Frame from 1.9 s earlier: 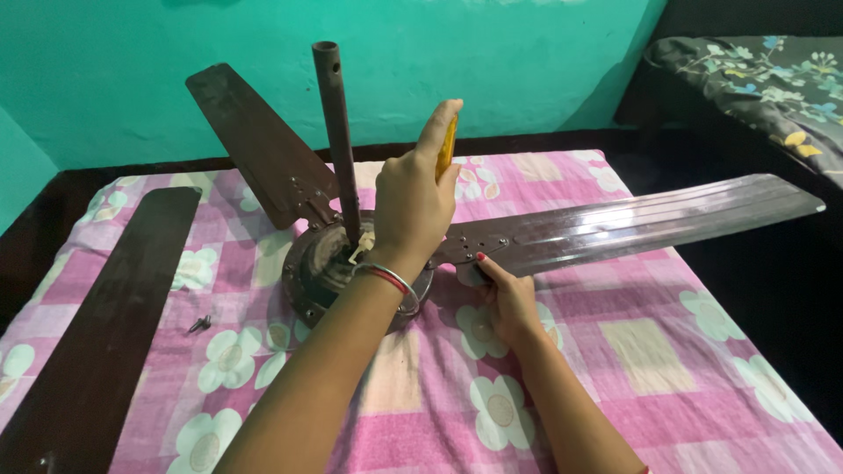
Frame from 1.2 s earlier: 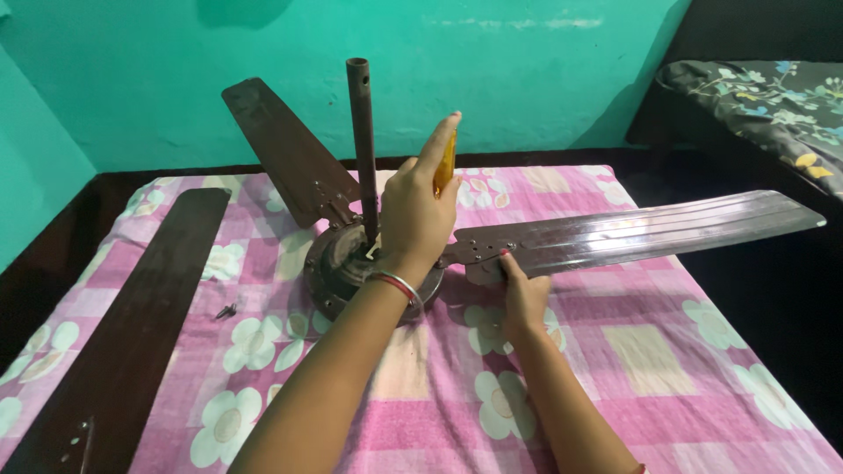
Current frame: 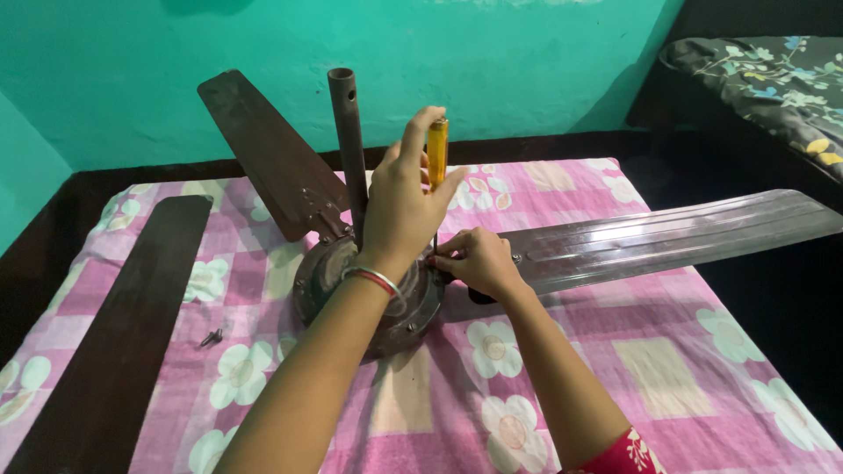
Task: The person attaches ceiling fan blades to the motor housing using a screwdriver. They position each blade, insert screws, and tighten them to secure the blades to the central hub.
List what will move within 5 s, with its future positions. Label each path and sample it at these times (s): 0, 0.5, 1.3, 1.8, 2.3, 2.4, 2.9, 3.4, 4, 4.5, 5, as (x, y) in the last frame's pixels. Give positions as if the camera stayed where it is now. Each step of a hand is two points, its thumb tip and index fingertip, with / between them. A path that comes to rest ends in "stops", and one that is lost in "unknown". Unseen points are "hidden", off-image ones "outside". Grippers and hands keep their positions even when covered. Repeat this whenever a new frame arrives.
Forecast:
yellow-handled screwdriver: (437, 174) (447, 164) (445, 169) (448, 167) (443, 162) (441, 160) (443, 174) (424, 195) stops
left hand: (458, 171)/(439, 110) (468, 161)/(452, 108) (467, 163)/(454, 113) (467, 167)/(460, 113) (457, 161)/(450, 103) (455, 162)/(447, 103) (456, 173)/(451, 106) (442, 199)/(417, 135) (446, 195)/(424, 133) (445, 195)/(418, 130) (453, 196)/(431, 133)
right hand: (433, 264)/(436, 255) (434, 263)/(439, 253) (435, 263)/(439, 253) (434, 265)/(440, 256) (464, 328)/(433, 253) (468, 316)/(435, 253) (468, 285)/(439, 248) (471, 311)/(450, 265) (460, 316)/(443, 270) stops

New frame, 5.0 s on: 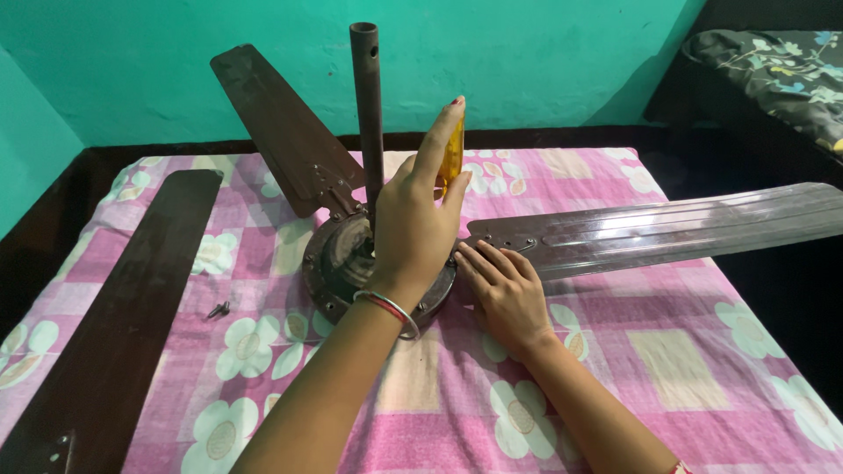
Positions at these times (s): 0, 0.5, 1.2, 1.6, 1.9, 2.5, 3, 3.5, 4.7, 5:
yellow-handled screwdriver: (449, 167) (456, 167) (465, 164) (472, 164) (470, 161) (466, 158) (463, 169) (467, 363) (417, 380) (417, 380)
brown ceiling fan with downrod and two blades: (370, 263) (372, 263) (373, 262) (374, 262) (375, 261) (376, 263) (379, 255) (375, 260) (385, 252) (381, 258)
left hand: (472, 173)/(454, 104) (473, 171)/(463, 98) (481, 162)/(468, 100) (489, 164)/(488, 100) (493, 164)/(483, 102) (488, 163)/(481, 96) (488, 173)/(481, 101) (457, 359)/(480, 333) (395, 331)/(380, 306) (323, 313)/(332, 294)
right hand: (473, 298)/(459, 253) (472, 295)/(458, 253) (473, 295)/(459, 251) (472, 291)/(460, 254) (477, 287)/(461, 252) (478, 290)/(458, 254) (475, 299)/(467, 248) (488, 279)/(469, 251) (484, 254)/(463, 228) (441, 306)/(430, 272)

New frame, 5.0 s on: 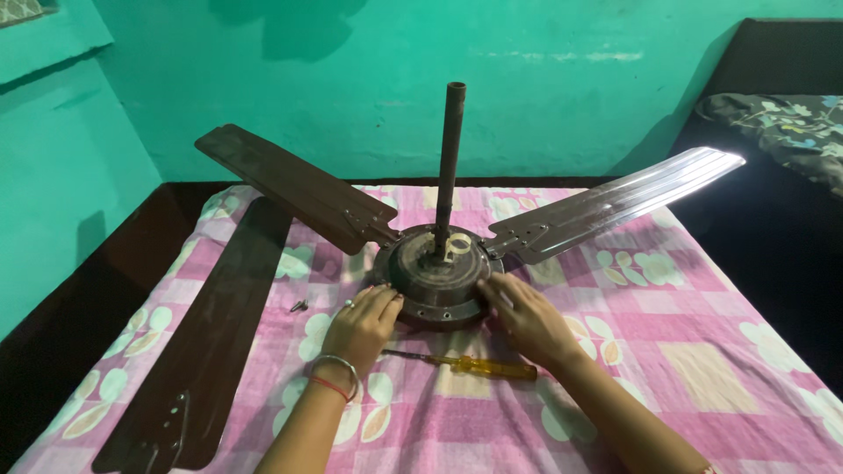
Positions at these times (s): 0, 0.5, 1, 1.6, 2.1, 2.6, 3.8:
left hand: (388, 313)/(397, 298) (401, 331)/(405, 307) (399, 324)/(407, 305) (413, 334)/(424, 313) (402, 325)/(407, 309) (424, 330)/(430, 308) (458, 306)/(451, 306)
right hand: (490, 313)/(481, 282) (492, 315)/(481, 295) (488, 327)/(473, 309) (488, 320)/(481, 302) (487, 325)/(470, 305) (492, 314)/(484, 292) (494, 312)/(488, 294)

